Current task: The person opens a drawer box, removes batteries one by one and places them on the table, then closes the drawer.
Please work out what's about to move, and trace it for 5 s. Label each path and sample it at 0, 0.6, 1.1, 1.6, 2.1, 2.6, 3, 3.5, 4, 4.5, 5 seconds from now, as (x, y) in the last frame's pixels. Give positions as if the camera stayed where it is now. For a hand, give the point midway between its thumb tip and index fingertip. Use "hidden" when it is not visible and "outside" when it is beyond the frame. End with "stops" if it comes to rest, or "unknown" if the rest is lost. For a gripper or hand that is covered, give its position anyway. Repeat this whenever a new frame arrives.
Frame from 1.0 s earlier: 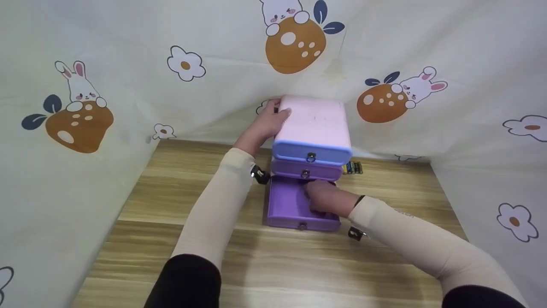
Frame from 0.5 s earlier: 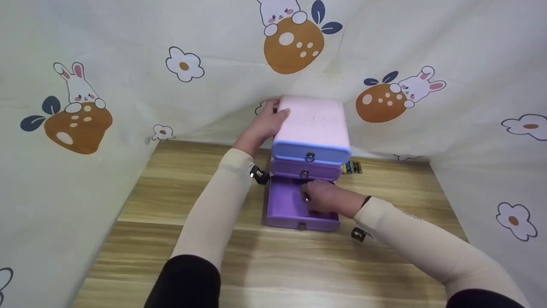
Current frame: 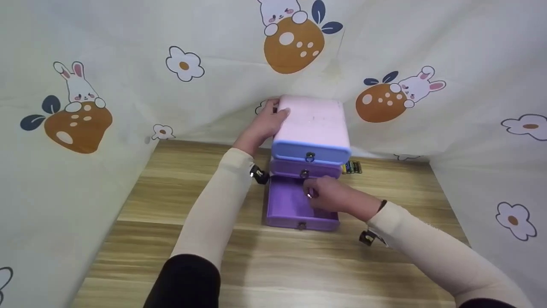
red battery: (311, 193) (328, 190) (340, 182) (350, 177) (360, 165) (371, 154) (375, 152) (370, 156) (367, 160) (365, 163) (364, 166)
right hand: (308, 202) (325, 198) (337, 191) (346, 186) (355, 171) (362, 161) (366, 159) (361, 161) (359, 163) (360, 163) (366, 160)

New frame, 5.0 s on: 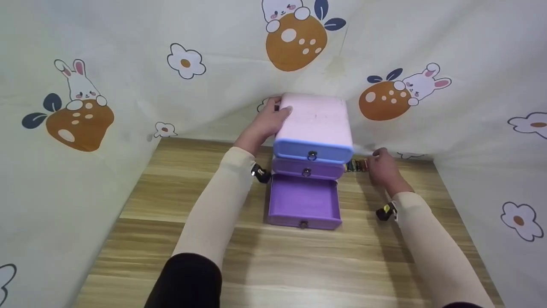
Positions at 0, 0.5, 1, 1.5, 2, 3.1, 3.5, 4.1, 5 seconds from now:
purple plastic drawer: (303, 202) (303, 202) (303, 202) (304, 201) (305, 199) (304, 193) (304, 190) (304, 186) (303, 181)
right hand: (369, 159) (341, 185) (305, 240) (303, 238) (305, 230) (301, 226) (301, 222) (298, 214) (296, 204)

